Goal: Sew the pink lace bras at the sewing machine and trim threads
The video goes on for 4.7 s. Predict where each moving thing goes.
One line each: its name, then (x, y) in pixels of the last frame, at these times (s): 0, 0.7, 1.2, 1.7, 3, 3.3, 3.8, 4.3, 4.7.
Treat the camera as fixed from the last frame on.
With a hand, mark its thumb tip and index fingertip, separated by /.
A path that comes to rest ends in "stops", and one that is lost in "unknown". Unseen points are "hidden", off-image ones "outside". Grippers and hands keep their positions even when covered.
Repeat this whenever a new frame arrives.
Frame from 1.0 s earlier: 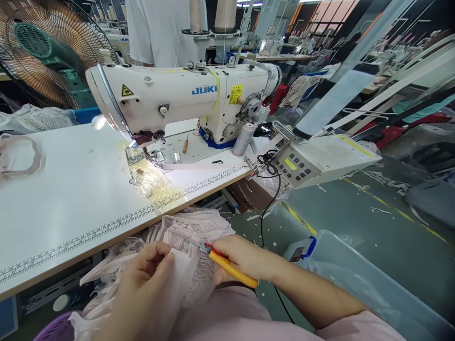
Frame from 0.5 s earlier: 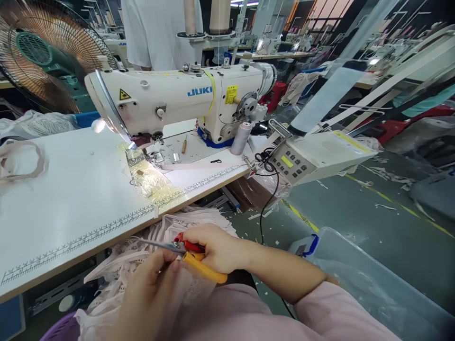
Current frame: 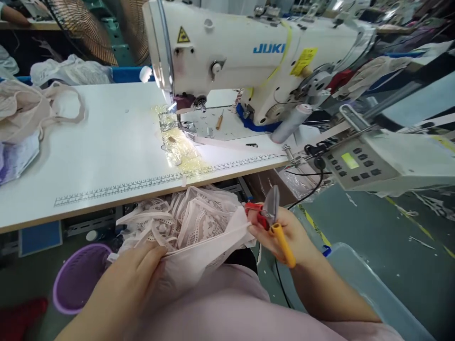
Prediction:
scissors with red and yellow handles: (274, 224) (269, 223) (206, 255) (221, 238) (219, 244) (177, 263) (153, 260) (189, 240) (205, 231)
pink lace bra: (199, 260) (204, 263) (198, 280) (177, 278) (181, 279) (175, 276) (174, 275) (183, 265) (182, 263)
left hand: (161, 260)/(168, 253) (173, 269)/(185, 266) (189, 262)/(196, 250) (131, 268)/(134, 259) (159, 236)/(150, 206) (159, 230)/(154, 202) (165, 238)/(170, 241) (170, 232)/(169, 244) (177, 230)/(169, 241)
right hand: (247, 227)/(260, 232) (250, 222)/(257, 223) (205, 262)/(203, 254) (207, 250)/(222, 240) (200, 249)/(213, 233) (169, 253)/(187, 230) (169, 250)/(186, 233) unknown

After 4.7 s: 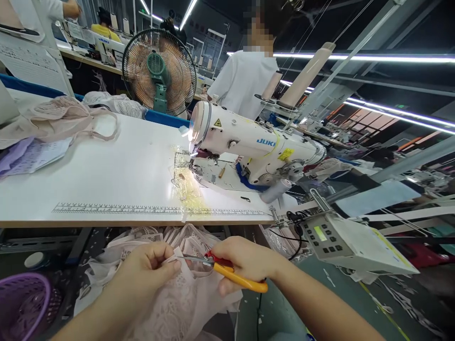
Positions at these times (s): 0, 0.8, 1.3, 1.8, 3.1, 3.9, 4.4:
scissors with red and yellow handles: (219, 265) (220, 264) (218, 267) (218, 268) (231, 186) (234, 190) (234, 190)
pink lace bra: (181, 301) (179, 300) (179, 302) (184, 301) (178, 295) (159, 329) (116, 186)
left hand: (185, 263)/(170, 274) (185, 263)/(167, 273) (185, 266)/(169, 276) (189, 268)/(175, 278) (167, 252)/(159, 253) (117, 292)/(106, 292) (99, 132)/(94, 129)
right hand: (214, 303)/(229, 269) (211, 287)/(231, 269) (211, 293)/(231, 269) (212, 286)/(231, 273) (226, 200)/(224, 203) (191, 303)/(188, 306) (145, 174)/(142, 174)

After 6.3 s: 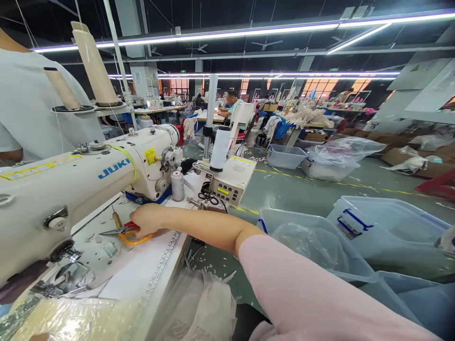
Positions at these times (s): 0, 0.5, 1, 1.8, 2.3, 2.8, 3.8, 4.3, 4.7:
scissors with red and yellow handles: (128, 231) (107, 227) (128, 234) stops
right hand: (135, 237)/(139, 229) (111, 235)/(113, 233) outside outside outside outside/(109, 338) outside outside outside/(114, 334)

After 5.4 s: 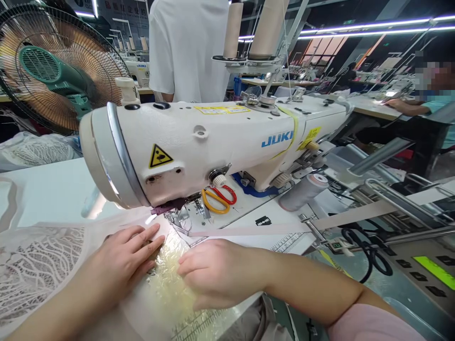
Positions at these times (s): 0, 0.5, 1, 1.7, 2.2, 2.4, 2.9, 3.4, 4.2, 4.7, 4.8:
pink lace bra: (64, 265) (58, 267) (57, 263) (64, 282) (43, 298) stops
left hand: (153, 258)/(165, 241) (150, 258)/(161, 244) (144, 245)/(154, 235) outside/(45, 306) unknown
right hand: (188, 321)/(200, 290) (189, 321)/(195, 293) (188, 330)/(199, 295) (186, 301)/(177, 294) (173, 295)/(179, 284) (141, 329)/(149, 313) unknown

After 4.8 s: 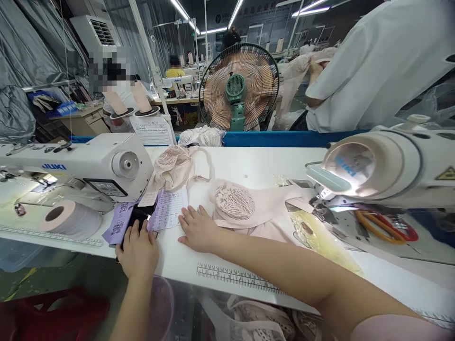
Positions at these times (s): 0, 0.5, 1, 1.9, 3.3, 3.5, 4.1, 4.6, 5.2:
pink lace bra: (252, 210) (252, 210) (262, 210) (242, 202) (256, 213) (250, 207) (240, 209) (243, 225) (243, 223)
left hand: (148, 231)/(144, 223) (153, 233)/(140, 219) (324, 250)/(325, 247) (280, 213)/(270, 219) (259, 179)/(258, 180) (305, 196)/(293, 197) (318, 226)/(317, 217) (325, 225)/(317, 214) (323, 222)/(318, 211)
right hand: (177, 239)/(179, 216) (284, 294)/(267, 267) (392, 281)/(371, 270) (327, 268)/(326, 250) (339, 226)/(331, 225) (345, 224)/(335, 219) (308, 238)/(304, 229) (345, 268)/(335, 250) (343, 265)/(337, 247)

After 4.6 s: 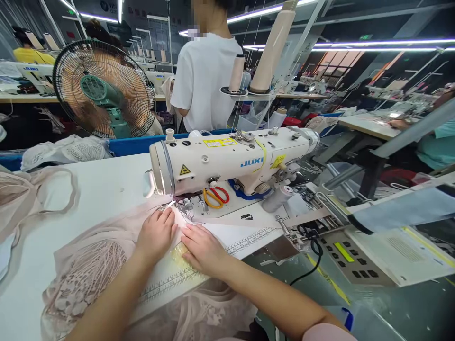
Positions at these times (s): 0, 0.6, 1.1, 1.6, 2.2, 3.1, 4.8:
pink lace bra: (103, 260) (104, 257) (103, 253) (104, 254) (105, 258) (105, 251) (110, 229)
left hand: (175, 223)/(175, 213) (175, 221)/(175, 211) (176, 222)/(176, 210) (177, 223)/(177, 212) (177, 220)/(177, 213) (171, 234)/(181, 228) (162, 207)/(169, 208)
right hand: (183, 255)/(180, 242) (183, 253)/(181, 239) (185, 252)/(182, 238) (184, 252)/(183, 240) (187, 250)/(184, 241) (189, 248)/(186, 240) (219, 207)/(223, 204)

